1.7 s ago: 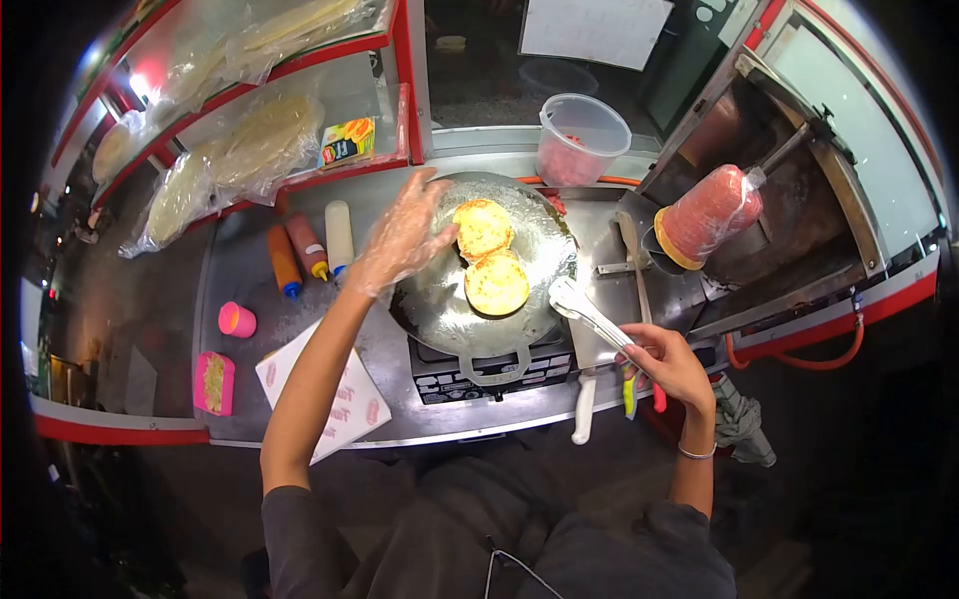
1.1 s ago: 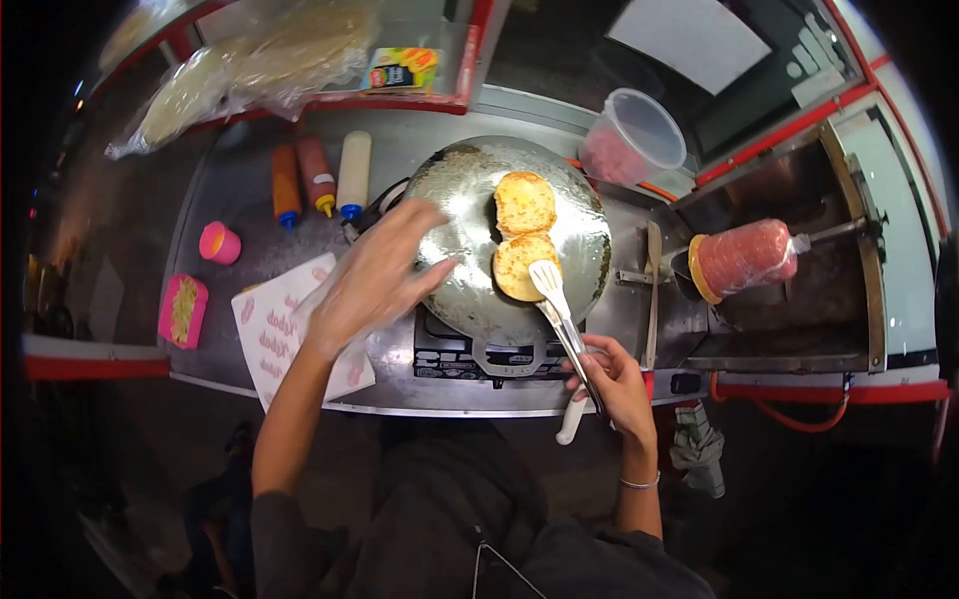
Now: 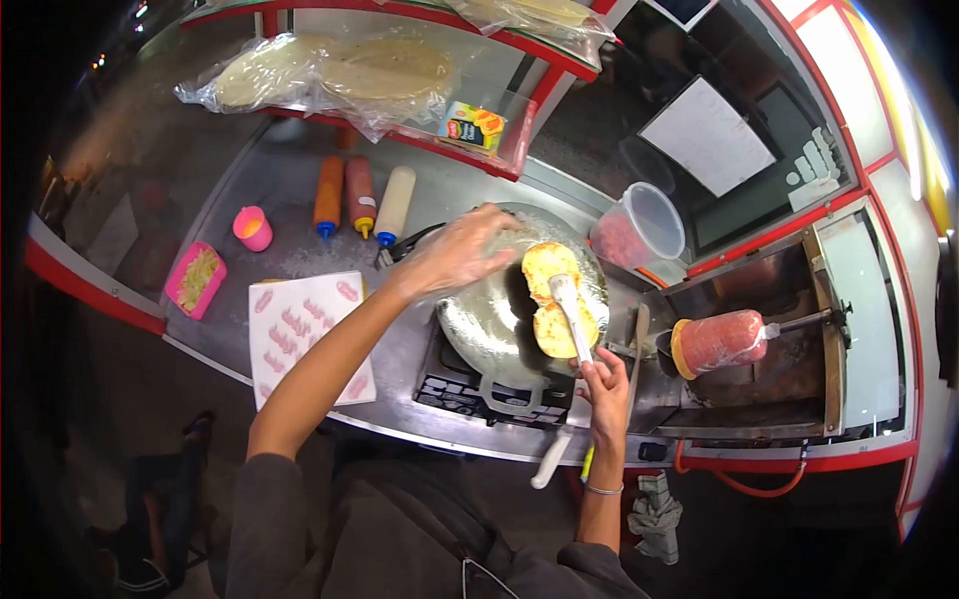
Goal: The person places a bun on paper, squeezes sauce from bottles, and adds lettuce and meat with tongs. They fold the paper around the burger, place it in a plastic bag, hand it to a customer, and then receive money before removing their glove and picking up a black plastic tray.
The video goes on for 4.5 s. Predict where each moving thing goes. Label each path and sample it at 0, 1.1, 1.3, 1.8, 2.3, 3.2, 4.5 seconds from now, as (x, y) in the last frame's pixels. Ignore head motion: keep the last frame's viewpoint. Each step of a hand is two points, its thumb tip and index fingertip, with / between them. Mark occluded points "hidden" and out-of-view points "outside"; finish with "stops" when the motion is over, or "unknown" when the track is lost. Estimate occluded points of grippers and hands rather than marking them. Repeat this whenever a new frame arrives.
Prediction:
toasted split burger bun: (559, 301) (321, 342) (314, 342) (325, 347) (316, 346) (298, 349) (298, 349)
metal tongs: (577, 326) (327, 371) (320, 392) (346, 453) (616, 402) (557, 399) (557, 399)
red sauce bottle with yellow cap: (360, 196) (360, 196) (360, 196) (360, 196) (360, 196) (357, 184) (321, 344)
left hand: (511, 254)/(513, 223) (273, 409)/(284, 426) (258, 399)/(268, 414) (272, 401)/(289, 413) (266, 396)/(280, 408) (246, 355)/(251, 364) (221, 326)/(225, 317)
right hand: (586, 363)/(597, 351) (298, 404)/(317, 402) (291, 422)/(307, 418) (327, 485)/(346, 470) (607, 424)/(622, 418) (357, 209)/(377, 183) (303, 353)/(329, 319)

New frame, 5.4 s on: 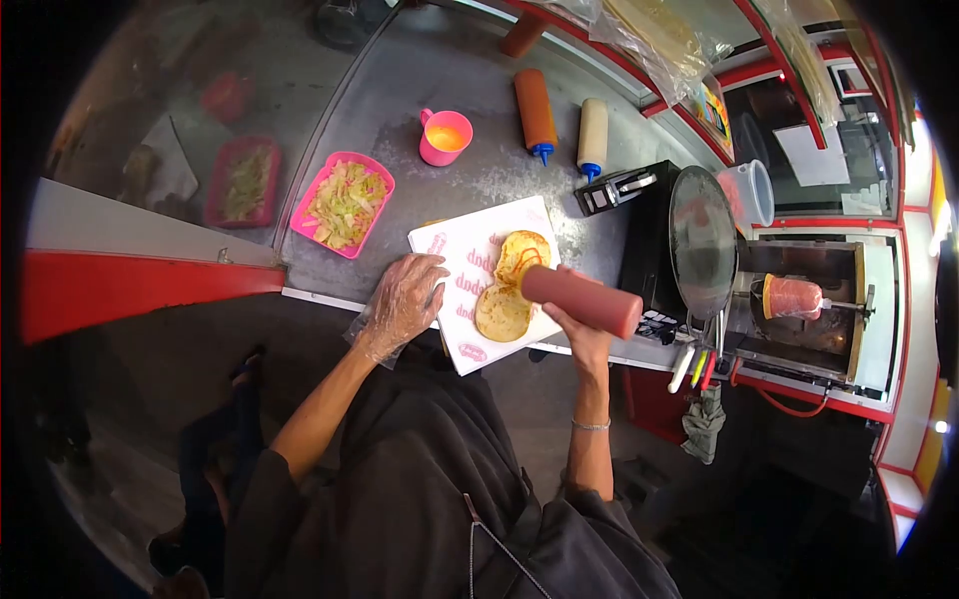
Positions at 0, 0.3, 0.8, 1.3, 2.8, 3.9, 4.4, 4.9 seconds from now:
metal tongs: (719, 335) (719, 335) (719, 335) (719, 335) (719, 335) (719, 335) (722, 318) (746, 343)
red sauce bottle with yellow cap: (580, 299) (577, 299) (602, 269) (612, 289) (580, 160) (570, 149) stops
handful of shredded lettuce: hidden hidden hidden hidden hidden hidden (357, 211) (344, 192)
left hand: (440, 288)/(444, 275) (437, 292)/(440, 278) (433, 294)/(438, 281) (447, 299)/(452, 287) (364, 230)/(365, 206) (336, 229)/(357, 191) (356, 234)/(371, 190) (349, 205)/(354, 188)
right hand: (544, 307)/(570, 275) (540, 305)/(567, 271) (562, 267)/(589, 239) (571, 294)/(598, 260) (563, 165)/(586, 166) (721, 331)/(738, 324) (721, 337)/(726, 328) (743, 368)/(752, 356)

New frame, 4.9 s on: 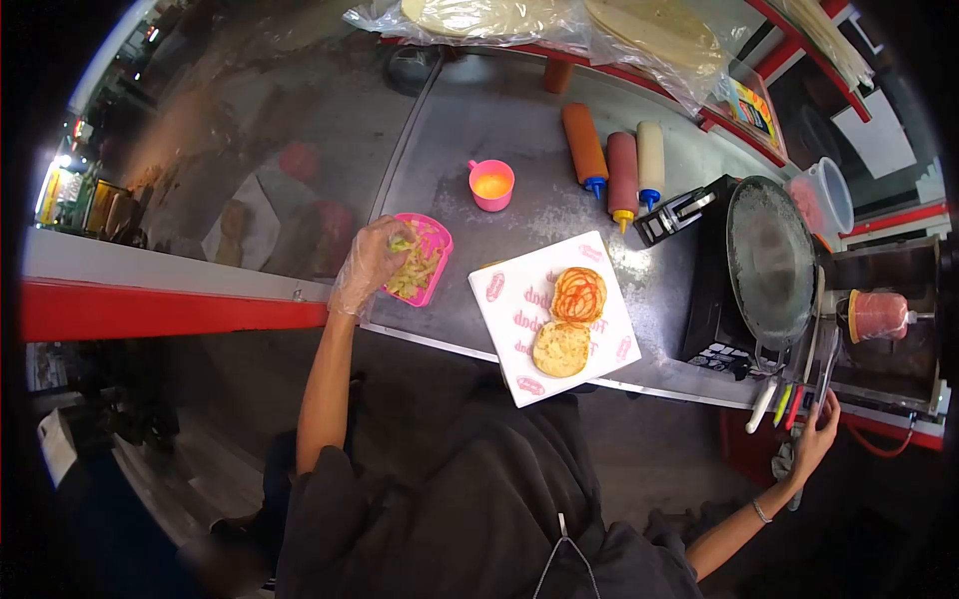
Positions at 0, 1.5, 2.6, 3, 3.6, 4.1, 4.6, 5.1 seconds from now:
metal tongs: (823, 374) (631, 332) (623, 335) (645, 349) (626, 338) (640, 346) (636, 326) (622, 319)
handful of shredded lettuce: (399, 243) (565, 293) (577, 295) stops
left hand: (405, 253)/(407, 239) (580, 324)/(593, 289) (537, 320)/(545, 300) (566, 314)/(567, 303) (540, 327)/(547, 295) (531, 313)/(531, 306) (574, 312)/(577, 292) (553, 299)/(550, 293)
right hand: (818, 404)/(829, 390) (657, 354)/(654, 335) (642, 368)/(645, 344) (657, 389)/(665, 364) (642, 369)/(644, 348) (656, 378)/(662, 357) (656, 358)/(660, 335) (644, 349)/(645, 326)

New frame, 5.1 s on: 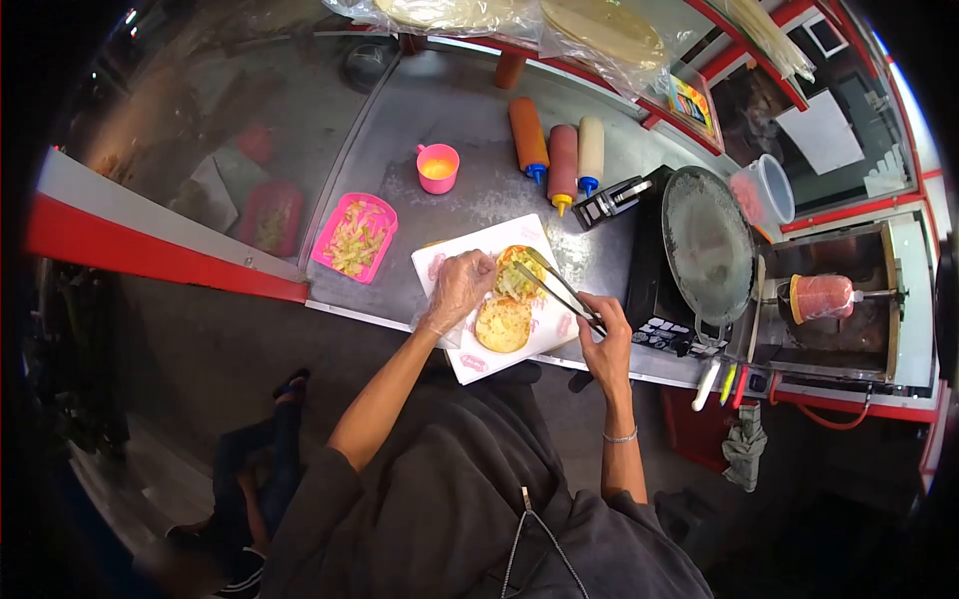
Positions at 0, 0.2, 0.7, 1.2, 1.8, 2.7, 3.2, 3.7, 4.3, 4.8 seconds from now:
metal tongs: (560, 291) (574, 293) (555, 294) (566, 304) (595, 307) (580, 315) (566, 302) (576, 320) (555, 296) (589, 314)
left hand: (493, 275)/(490, 269) (508, 264)/(506, 256) (356, 236)/(358, 220) (343, 232)/(346, 225) (483, 247)/(486, 237) (506, 290)/(518, 265) (467, 276)/(472, 257) (511, 264)/(513, 256) (377, 234)/(375, 221) (458, 229)/(459, 220)
right hand: (583, 318)/(583, 295) (593, 325)/(595, 301) (575, 320)/(575, 296) (584, 336)/(588, 312) (611, 339)/(616, 316) (602, 341)/(602, 319) (586, 325)/(586, 306) (588, 352)/(592, 332) (574, 330)/(577, 307) (605, 353)/(612, 329)

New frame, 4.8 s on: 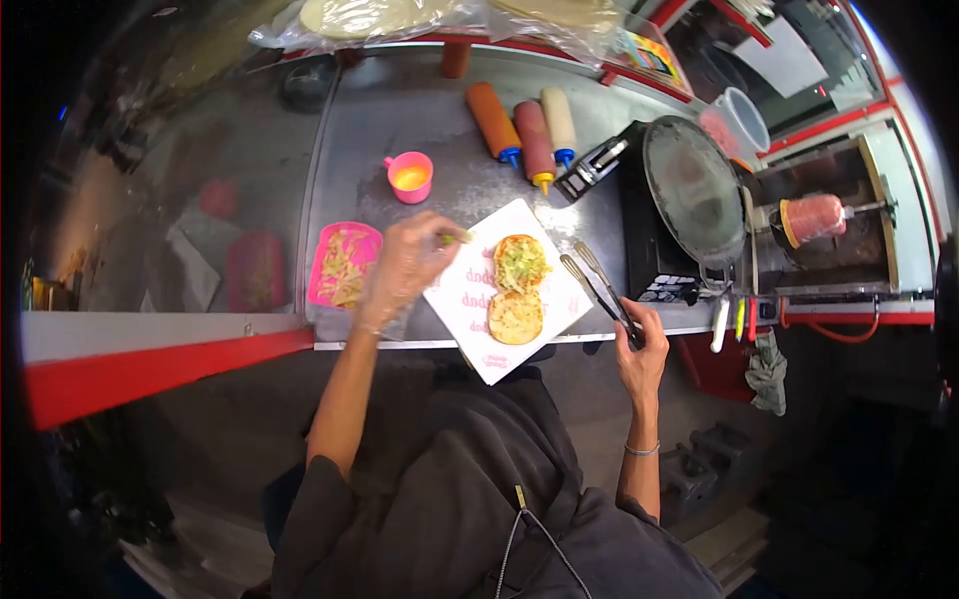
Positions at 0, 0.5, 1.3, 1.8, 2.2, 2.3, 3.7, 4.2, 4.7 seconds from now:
metal tongs: (599, 291) (691, 311) (733, 215) (726, 200) (764, 212) (774, 214) (565, 322) (774, 266) (735, 196)
portion of red meat strips: hidden hidden (727, 176) (729, 183) (762, 191) (771, 195) (514, 321) (523, 318) (520, 316)
left hand: (452, 240)/(450, 230) (520, 297)/(530, 273) (454, 428)/(443, 430) (486, 419)/(480, 414) (468, 400)/(469, 401) (436, 393)/(442, 398) (516, 332)/(509, 302) (527, 330)/(516, 306) (606, 307)/(597, 297)
right hand: (622, 324)/(625, 300) (703, 343)/(711, 323) (736, 218)/(729, 220) (730, 208)/(725, 206) (767, 223)/(762, 216) (777, 229)/(773, 220) (596, 347)/(587, 323) (767, 285)/(771, 277) (735, 212)/(737, 201)

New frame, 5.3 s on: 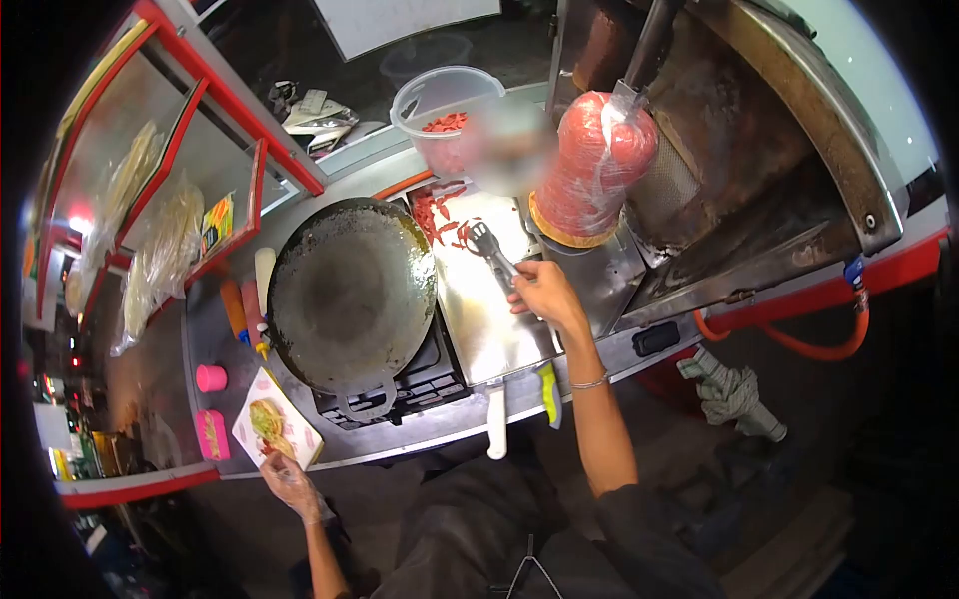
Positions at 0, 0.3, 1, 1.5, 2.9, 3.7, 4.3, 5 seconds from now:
metal tongs: (496, 261) (446, 238) (477, 235) (275, 407) (265, 470) (296, 474) (291, 462) (271, 477)
portion of red meat strips: (432, 214) (431, 209) (321, 313) (254, 392) (243, 458) (254, 455) stops
left hand: (284, 457)/(279, 455) (279, 456)/(274, 456) (270, 469)/(265, 467) (246, 460)/(238, 452) (249, 467)/(241, 455) (255, 463)/(248, 454) stops
right hand: (516, 274)/(513, 269) (451, 249)/(449, 247) (483, 247)/(480, 230) (293, 430)/(286, 411) (277, 489)/(269, 473) (307, 496)/(301, 480) (304, 484)/(296, 468) (286, 498)/(276, 483)

